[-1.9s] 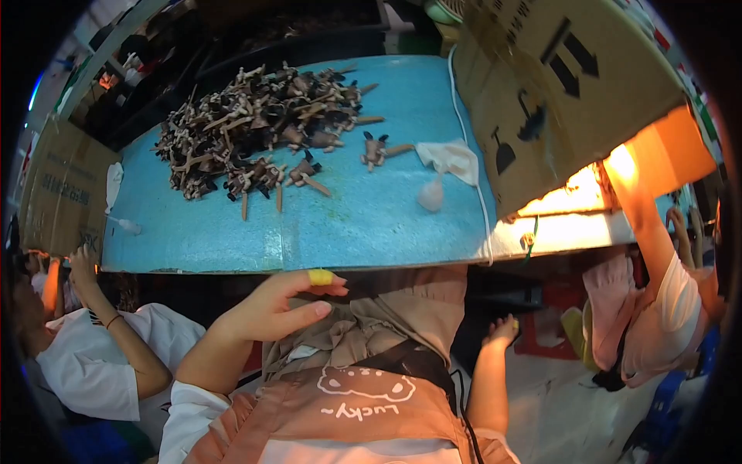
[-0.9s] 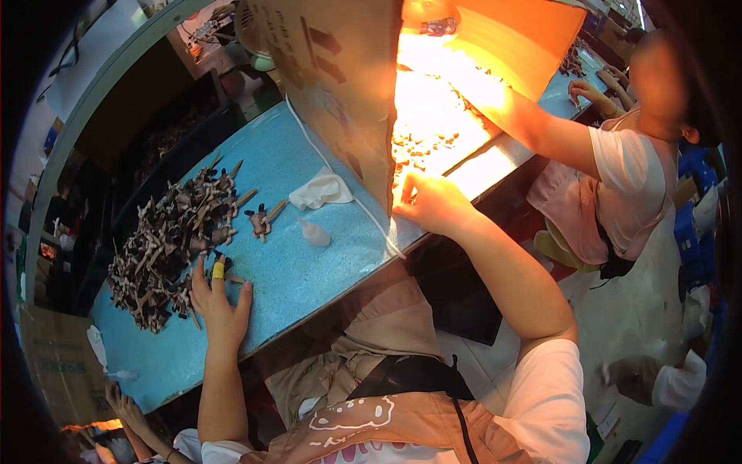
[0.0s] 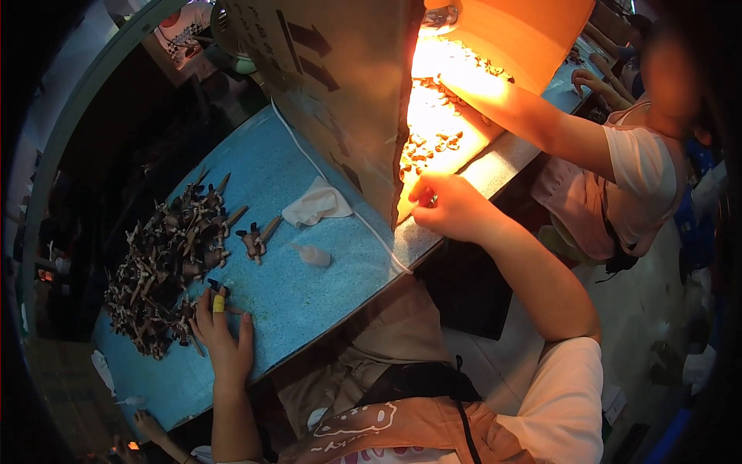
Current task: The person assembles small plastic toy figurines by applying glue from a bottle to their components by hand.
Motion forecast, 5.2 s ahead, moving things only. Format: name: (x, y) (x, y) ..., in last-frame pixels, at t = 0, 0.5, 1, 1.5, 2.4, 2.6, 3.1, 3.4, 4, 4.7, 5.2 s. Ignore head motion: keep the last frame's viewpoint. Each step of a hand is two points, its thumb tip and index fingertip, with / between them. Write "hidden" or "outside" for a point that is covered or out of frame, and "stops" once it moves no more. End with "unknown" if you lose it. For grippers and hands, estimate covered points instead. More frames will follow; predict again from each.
brown toy figurine with sword: (219, 293) (219, 293) (219, 293) (219, 293) (246, 295) (235, 310) (267, 364) (266, 354) (272, 317) (265, 323) (269, 323)
small white glue bottle: (314, 255) (314, 255) (314, 255) (314, 255) (314, 255) (314, 255) (314, 255) (314, 255) (336, 295) (336, 363) (328, 359)
right hand: (418, 212)/(419, 202) (416, 153)/(425, 129) (390, 127)/(389, 115) (405, 118)/(406, 105) (448, 138)/(443, 141) (432, 263)/(443, 228) (294, 354)/(277, 343) (313, 334)/(306, 308) (354, 302)/(353, 259) (368, 382)/(376, 339) (356, 370)/(365, 342)

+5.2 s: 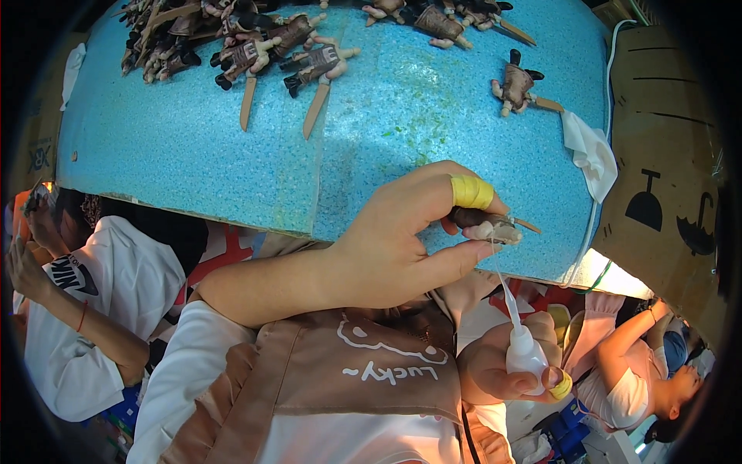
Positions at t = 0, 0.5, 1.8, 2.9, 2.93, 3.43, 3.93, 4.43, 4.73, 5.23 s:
brown toy figurine with sword: (487, 226) (486, 226) (481, 225) (476, 216) (471, 211) (426, 178) (457, 237) (485, 279) (501, 328) (482, 345)
small white glue bottle: (525, 356) (521, 352) (534, 353) (574, 327) (580, 305) (571, 196) stops
small beige plastic collar piece: hidden hidden hidden hidden hidden hidden hidden hidden (547, 334) (510, 343)
left hand: (471, 250)/(496, 209) (470, 248)/(497, 208) (460, 246)/(484, 206) (459, 236)/(473, 190) (456, 232)/(469, 187) (421, 192)/(424, 143) (446, 243)/(459, 206) (470, 295)/(489, 247) (479, 340)/(508, 304) (466, 356)/(494, 325)
right hand: (525, 378)/(560, 364) (522, 378)/(554, 362) (534, 379)/(562, 364) (563, 333)/(584, 293) (568, 320)/(586, 279) (558, 210)/(595, 209) (650, 208)/(650, 208) (613, 327)/(624, 313) (531, 340)/(558, 323) (490, 356)/(525, 351)

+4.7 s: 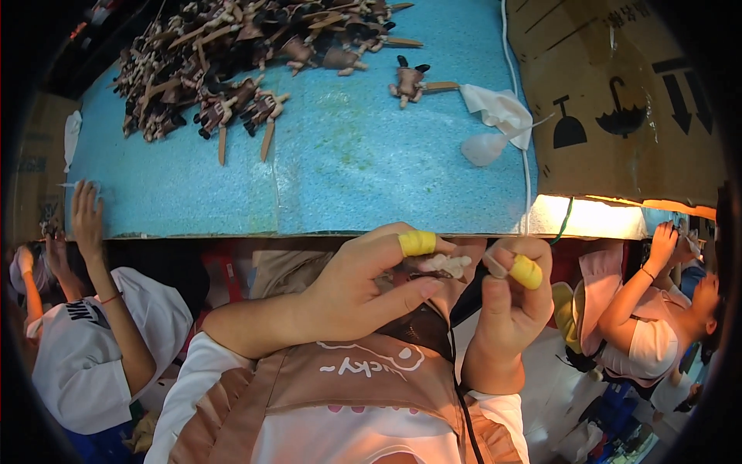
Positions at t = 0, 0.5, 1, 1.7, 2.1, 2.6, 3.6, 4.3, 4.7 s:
brown toy figurine with sword: (441, 267) (428, 282) (442, 283) (428, 288) (431, 255) (435, 290) (400, 432) (401, 430) (413, 417)
small beige plastic collar piece: (495, 266) (457, 281) (450, 288) (439, 265) (432, 252) (441, 268) (409, 418) hidden hidden
left hand: (431, 289)/(447, 249) (421, 305)/(436, 268) (416, 301)/(438, 263) (409, 298)/(435, 268) (414, 290)/(436, 245) (415, 345)/(437, 255) (387, 463)/(401, 414) outside/(401, 417) (400, 458)/(414, 400)
right hand: (483, 277)/(500, 250) (444, 299)/(475, 284) (433, 302)/(465, 292) (437, 296)/(452, 282) (410, 306)/(443, 257) (420, 338)/(452, 254) (384, 454)/(421, 396) (399, 453)/(432, 390) (396, 451)/(448, 369)

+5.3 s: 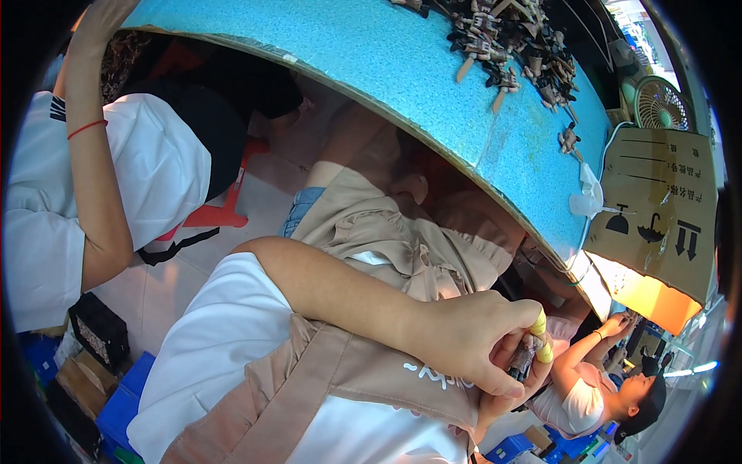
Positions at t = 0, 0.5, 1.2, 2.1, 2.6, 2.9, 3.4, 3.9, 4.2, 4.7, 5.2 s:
brown toy figurine with sword: (524, 355) (521, 367) (528, 274) (519, 224) (557, 297) (553, 297) (556, 288) (543, 275) (538, 278) (542, 281) (539, 273)
small beige plastic collar piece: hidden hidden (543, 252) (528, 196) (564, 283) (557, 286) (558, 277) (541, 274) (535, 278) hidden hidden
left hand: (512, 395)/(528, 340) (502, 409)/(524, 353) (514, 326)/(528, 215) (512, 273)/(516, 174) (550, 328)/(557, 268) (550, 326)/(558, 276) (544, 321)/(565, 266) (557, 282)/(549, 243) (550, 286)/(551, 251) (527, 294)/(562, 269) (531, 284)/(568, 259)
right hand: (525, 389)/(538, 327) (520, 384)/(543, 334) (518, 268)/(519, 261) (548, 212)/(534, 198) (571, 320)/(555, 278) (545, 341)/(553, 277) (542, 314)/(563, 274) (527, 287)/(551, 271) (518, 295)/(541, 275) (537, 298)/(551, 267) (526, 288)/(548, 264)

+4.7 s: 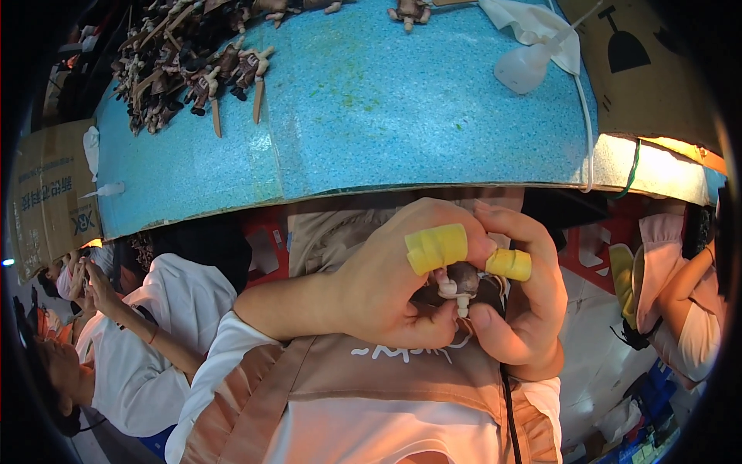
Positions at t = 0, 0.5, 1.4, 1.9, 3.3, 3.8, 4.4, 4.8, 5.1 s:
brown toy figurine with sword: (461, 282) (460, 265) hidden hidden hidden hidden hidden hidden hidden
brown toy figurine with sword: (410, 9) (410, 9) (414, 42) (499, 202) (497, 228) (491, 223) (489, 218) (493, 216) (485, 206)
small white glue bottle: (522, 68) (522, 68) (577, 155) (580, 352) (546, 355) (557, 352) (561, 352) (556, 352) (563, 348)
left hand: (452, 304)/(484, 253) (452, 288)/(482, 231) (407, 59)/(433, 26) (496, 231)/(520, 177) (486, 249)/(519, 207) (481, 248)/(509, 200) (481, 246)/(508, 193) (480, 243)/(505, 193) (469, 232)/(488, 183)
right hand: (469, 307)/(480, 246) (471, 282)/(486, 233) (559, 175)/(565, 132) (568, 381)/(591, 341) (549, 391)/(566, 372) (557, 383)/(573, 369) (560, 389)/(569, 367) (557, 384)/(574, 363) (565, 381)/(584, 355)

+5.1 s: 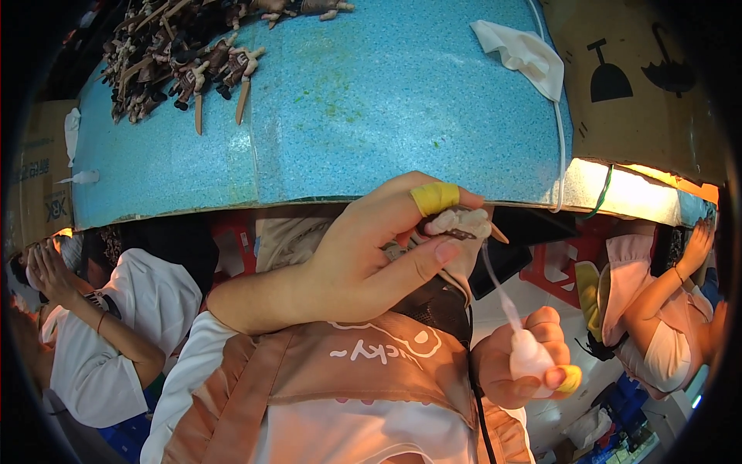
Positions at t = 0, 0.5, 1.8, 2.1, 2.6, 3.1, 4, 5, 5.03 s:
brown toy figurine with sword: (458, 224) (401, 193) (483, 263) (479, 271) (483, 280) (488, 289) (475, 290) (468, 273) (467, 272)
small white glue bottle: (530, 358) (513, 103) stops
small beige plastic collar piece: hidden hidden (519, 271) (505, 279) (502, 289) (499, 296) hidden hidden hidden
left hand: (441, 248)/(462, 203) (399, 213)/(408, 164) (465, 288)/(486, 243) (463, 292)/(489, 248) (459, 290)/(495, 249) (454, 301)/(497, 263) (456, 316)/(489, 267) (447, 288)/(481, 258) (451, 287)/(481, 257)
right hand: (533, 389)/(550, 365) (496, 115)/(521, 92) (503, 295)/(534, 268) (479, 297)/(518, 288) (478, 303)/(521, 288) (470, 314)/(517, 301) (486, 320)/(512, 308) (474, 277)/(498, 265) (476, 280)/(502, 263)

